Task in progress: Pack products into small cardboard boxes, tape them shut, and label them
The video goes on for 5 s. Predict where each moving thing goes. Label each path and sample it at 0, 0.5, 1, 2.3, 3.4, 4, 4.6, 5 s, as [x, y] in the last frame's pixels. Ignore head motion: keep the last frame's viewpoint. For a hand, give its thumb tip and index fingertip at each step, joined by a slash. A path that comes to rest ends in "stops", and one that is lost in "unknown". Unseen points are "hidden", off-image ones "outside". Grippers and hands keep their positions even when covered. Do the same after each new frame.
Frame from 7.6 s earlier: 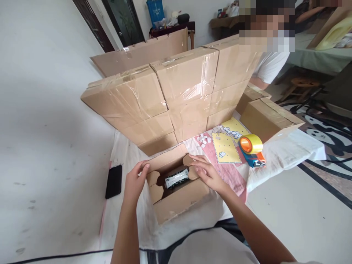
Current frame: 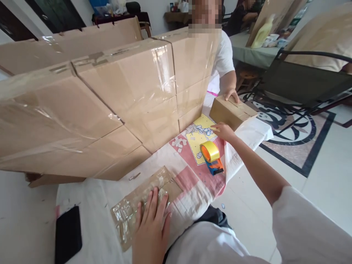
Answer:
small taped cardboard box: [144, 205] [152, 201] [195, 222] [195, 222] [161, 199] [328, 166] [230, 109] [222, 104]
left hand: [165, 211]/[166, 194] [165, 209]/[165, 193] [202, 137]/[202, 135] [206, 136]/[202, 133] [128, 218]/[107, 206] [232, 140]/[229, 128] [140, 196]/[141, 188] [25, 259]/[40, 250]
right hand: [214, 131]/[213, 130] [214, 128]/[213, 129] [209, 129]/[213, 131] [242, 166]/[239, 169] [181, 193]/[173, 181] [276, 183]/[274, 166] unknown

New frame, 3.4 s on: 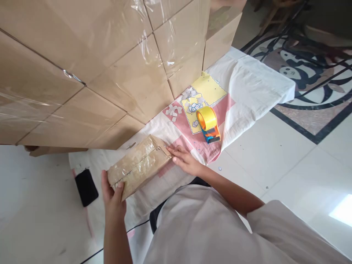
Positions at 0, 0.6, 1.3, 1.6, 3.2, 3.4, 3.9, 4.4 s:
small taped cardboard box: [139, 166] [250, 105] [240, 72] [234, 53] stops
small brown cardboard box: [49, 150] [49, 150] [49, 150] [49, 150] [12, 164] outside [73, 219] [110, 209]
red snack packet: hidden hidden hidden hidden [81, 144] [87, 150] [160, 140] [144, 194]
left hand: [122, 179]/[104, 169] [226, 95]/[227, 77] [127, 162]/[131, 155] [41, 204]/[55, 198] [27, 180]/[34, 173] [8, 198]/[11, 190] outside unknown
right hand: [170, 159]/[165, 148] [277, 150]/[282, 131] unknown

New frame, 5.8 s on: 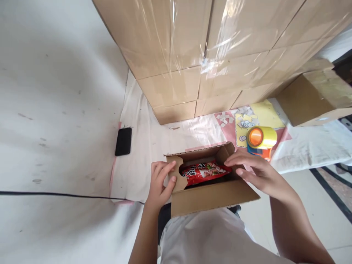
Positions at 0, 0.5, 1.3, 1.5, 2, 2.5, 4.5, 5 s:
small brown cardboard box: [206, 181] [209, 177] [206, 181] [207, 183] [198, 163] [196, 151] [189, 153] [189, 153]
tape dispenser with yellow roll: [261, 142] [261, 142] [261, 142] [261, 142] [261, 142] [259, 144] hidden [251, 132]
left hand: [173, 177]/[178, 167] [176, 175]/[179, 158] [172, 178]/[181, 168] [168, 178]/[172, 161] [199, 188]/[212, 175] [211, 167]/[214, 151] [232, 190]/[229, 195] [198, 185]/[200, 189]
right hand: [233, 172]/[226, 168] [265, 163]/[238, 165] [234, 163]/[229, 148] [240, 178]/[236, 154] [220, 166]/[223, 145] [260, 139]/[270, 133] unknown

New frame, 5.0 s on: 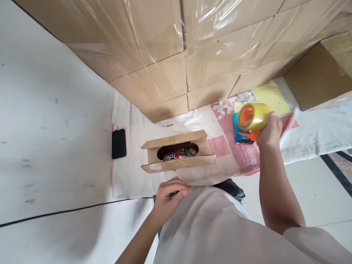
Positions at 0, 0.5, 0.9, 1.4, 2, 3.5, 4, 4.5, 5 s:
small brown cardboard box: [178, 153] [178, 153] [178, 153] [179, 152] [175, 151] [188, 154] [186, 159] [180, 166] [174, 163]
tape dispenser with yellow roll: [251, 122] [242, 122] [242, 122] [242, 122] [242, 122] [305, 118] [298, 120] stops
left hand: [188, 190]/[192, 193] [171, 186]/[174, 184] [177, 191]/[178, 182] [174, 160]/[177, 145] [179, 162]/[178, 145] [198, 160]/[204, 151] [201, 166]/[207, 158] [203, 178]/[208, 171] [204, 175]/[209, 166]
right hand: [263, 113]/[254, 114] [220, 178]/[219, 177] [183, 185]/[183, 191] [223, 162]/[220, 169] [192, 141]/[191, 129] [302, 121]/[321, 108] [262, 119]/[253, 115] [262, 120]/[255, 124] [262, 122]/[253, 121]

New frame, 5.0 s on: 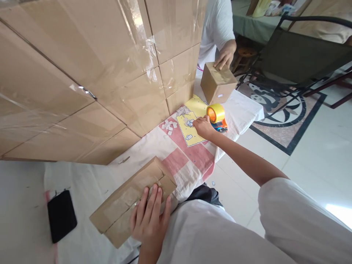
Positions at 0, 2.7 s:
small brown cardboard box: [132, 202] [216, 83]
left hand: [166, 196]/[162, 188] [142, 194]/[139, 181]
right hand: [199, 125]/[194, 126] [222, 92]/[242, 70]

